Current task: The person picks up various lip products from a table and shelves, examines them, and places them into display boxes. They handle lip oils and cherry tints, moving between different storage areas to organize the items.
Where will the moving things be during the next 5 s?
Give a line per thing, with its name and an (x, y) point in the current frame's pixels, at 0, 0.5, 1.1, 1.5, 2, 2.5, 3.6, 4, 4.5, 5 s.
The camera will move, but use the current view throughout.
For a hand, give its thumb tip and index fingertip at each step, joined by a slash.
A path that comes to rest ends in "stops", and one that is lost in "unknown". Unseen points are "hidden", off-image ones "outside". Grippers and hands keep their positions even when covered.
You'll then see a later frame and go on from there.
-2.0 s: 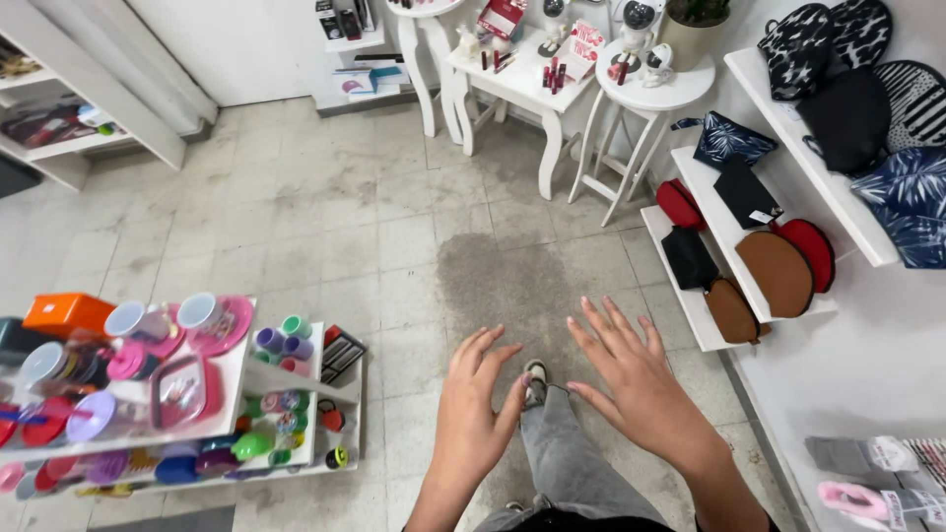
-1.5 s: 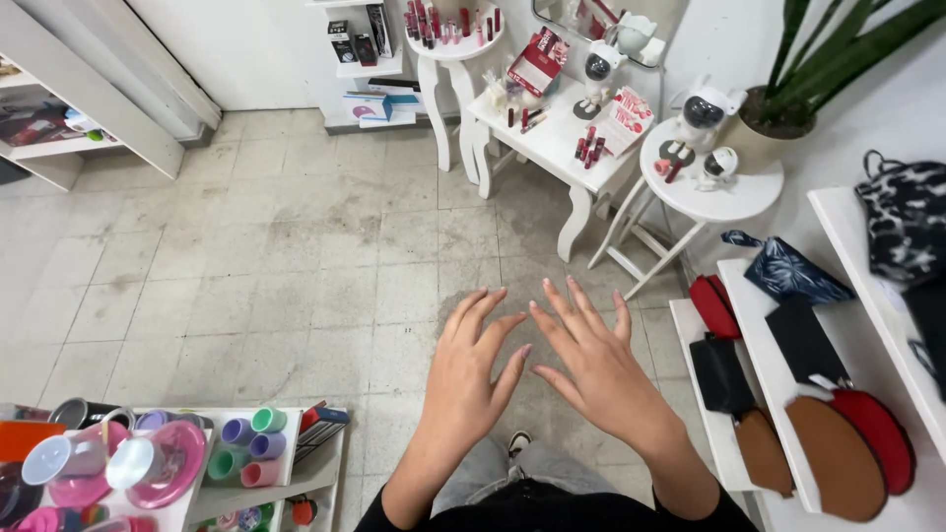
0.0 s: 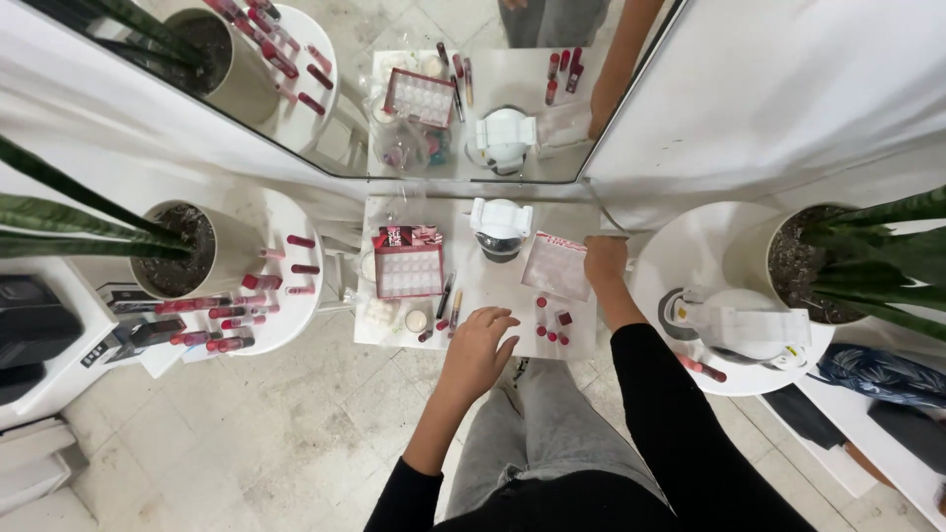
white Cherry Tint display box: (559, 266) (580, 266) outside outside outside outside outside outside outside outside
left hand: (515, 339)/(514, 324) (515, 336)/(518, 304) outside/(684, 510) outside outside outside outside outside outside outside
right hand: (595, 246)/(590, 247) (631, 284)/(626, 270) outside outside outside outside outside outside outside outside

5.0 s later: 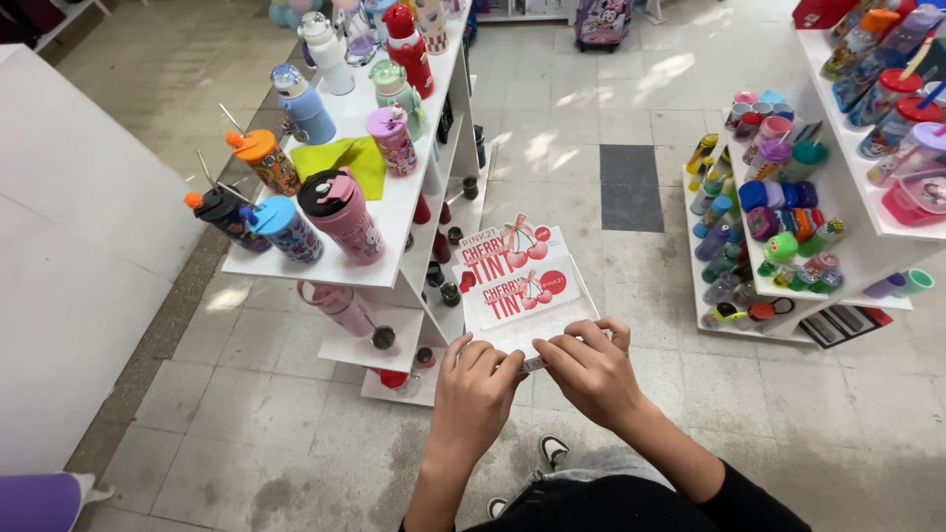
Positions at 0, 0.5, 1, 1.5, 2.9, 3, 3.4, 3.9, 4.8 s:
white Cherry Tint display box: (526, 300) (544, 287) (554, 281) (595, 285) (598, 282) (591, 282) (588, 291) (572, 298) (325, 365)
left hand: (516, 371)/(517, 355) (546, 373)/(543, 357) (535, 369)/(540, 359) (538, 352)/(543, 334) (555, 352)/(556, 343) (557, 354)/(553, 346) (552, 362)/(551, 352) (534, 362)/(539, 350) (350, 430)/(349, 402)
right hand: (542, 360)/(537, 339) (564, 364)/(560, 355) (605, 359)/(608, 342) (635, 363)/(628, 361) (639, 354)/(640, 351) (637, 353)/(636, 349) (641, 367)/(629, 362) (618, 359)/(592, 333) (426, 404)/(390, 384)

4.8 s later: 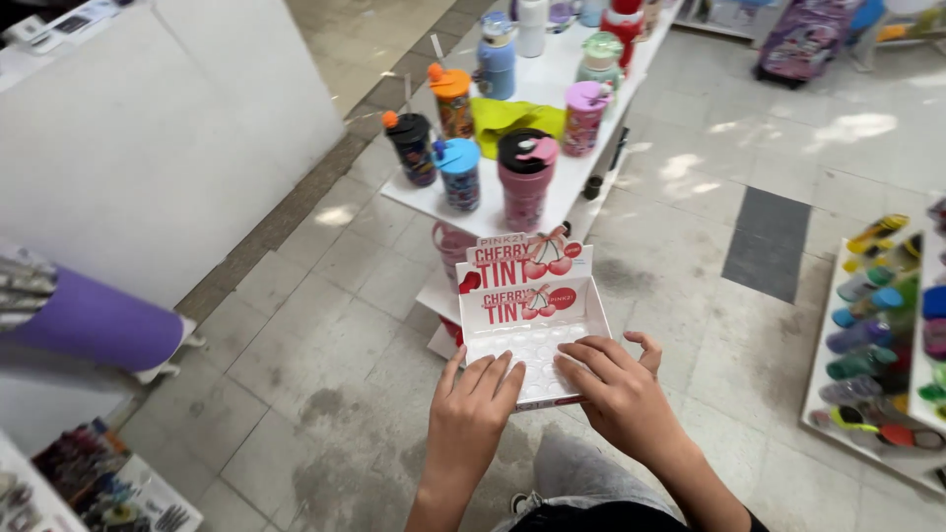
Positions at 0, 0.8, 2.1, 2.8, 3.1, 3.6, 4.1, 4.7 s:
white Cherry Tint display box: (532, 322) (178, 179) outside outside outside outside hidden hidden
left hand: (509, 390)/(516, 363) (219, 253)/(208, 230) outside outside outside outside (106, 432)/(80, 460) (289, 509)/outside
right hand: (585, 394)/(561, 362) (279, 225)/(256, 204) outside outside outside outside outside outside

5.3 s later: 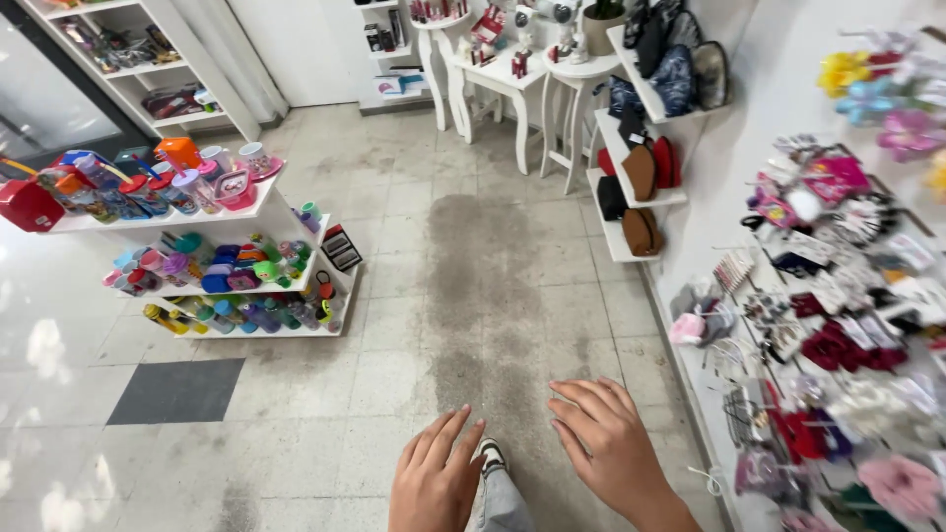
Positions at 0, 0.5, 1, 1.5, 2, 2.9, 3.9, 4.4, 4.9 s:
left hand: (482, 461)/(479, 423) (438, 209)/(438, 184) (431, 70)/(431, 55) (393, 22)/(390, 11) outside outside outside outside outside
right hand: (557, 422)/(554, 404) (458, 217)/(456, 205) (458, 82)/(457, 72) (422, 23)/(418, 14) outside outside outside outside outside

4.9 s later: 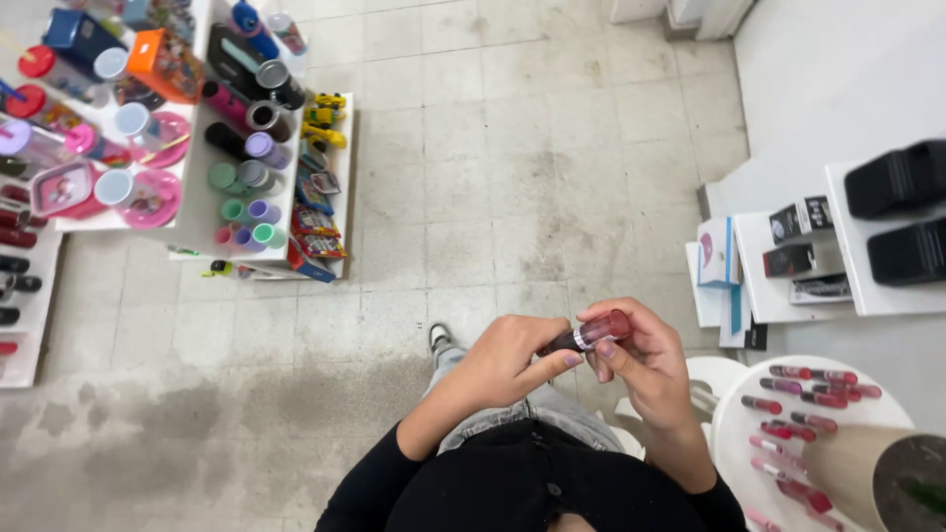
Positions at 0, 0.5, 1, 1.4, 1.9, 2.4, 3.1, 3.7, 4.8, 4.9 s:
lip gloss tube with black cap: (584, 337) (328, 351) (18, 483) outside outside outside outside outside outside outside
left hand: (577, 362)/(556, 355) (287, 375)/(274, 356) outside outside outside outside outside outside outside outside
right hand: (601, 342)/(590, 317) (359, 340)/(363, 338) (50, 464)/(60, 462) outside outside outside outside outside outside outside

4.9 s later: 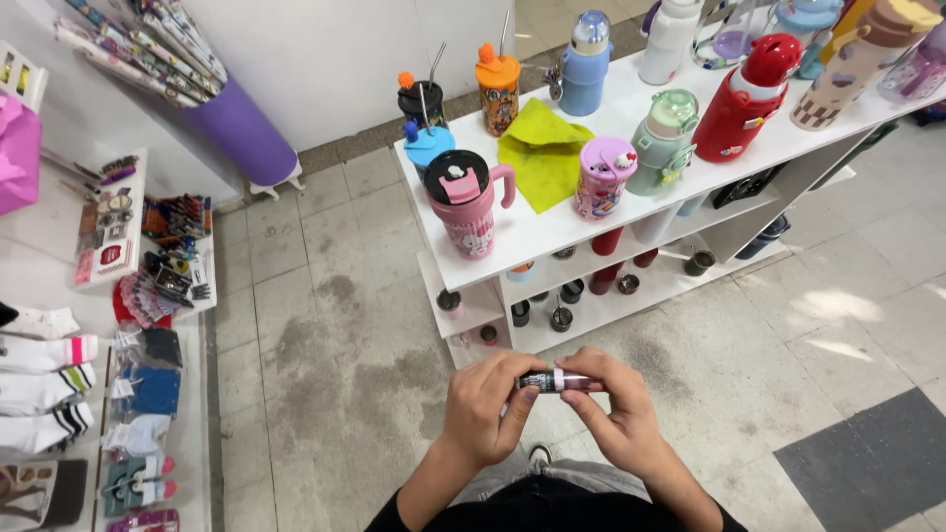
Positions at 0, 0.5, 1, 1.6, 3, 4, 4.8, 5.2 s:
lip gloss tube with black cap: (560, 381) (595, 358) (739, 419) (797, 470) (746, 450) (755, 476) (754, 476) (767, 472)
left hand: (540, 383)/(538, 367) (588, 368)/(588, 337) (710, 417)/(727, 397) (760, 455)/(791, 431) (734, 420)/(689, 405) (753, 496)/(732, 447) (748, 484)/(723, 459) (753, 484)/(765, 455)
right hand: (565, 393)/(564, 368) (598, 373)/(602, 344) (779, 451)/(768, 430) (842, 514)/(827, 487) (739, 465)/(756, 457) (756, 478)/(739, 488) (761, 492)/(762, 475) (775, 478)/(770, 471)

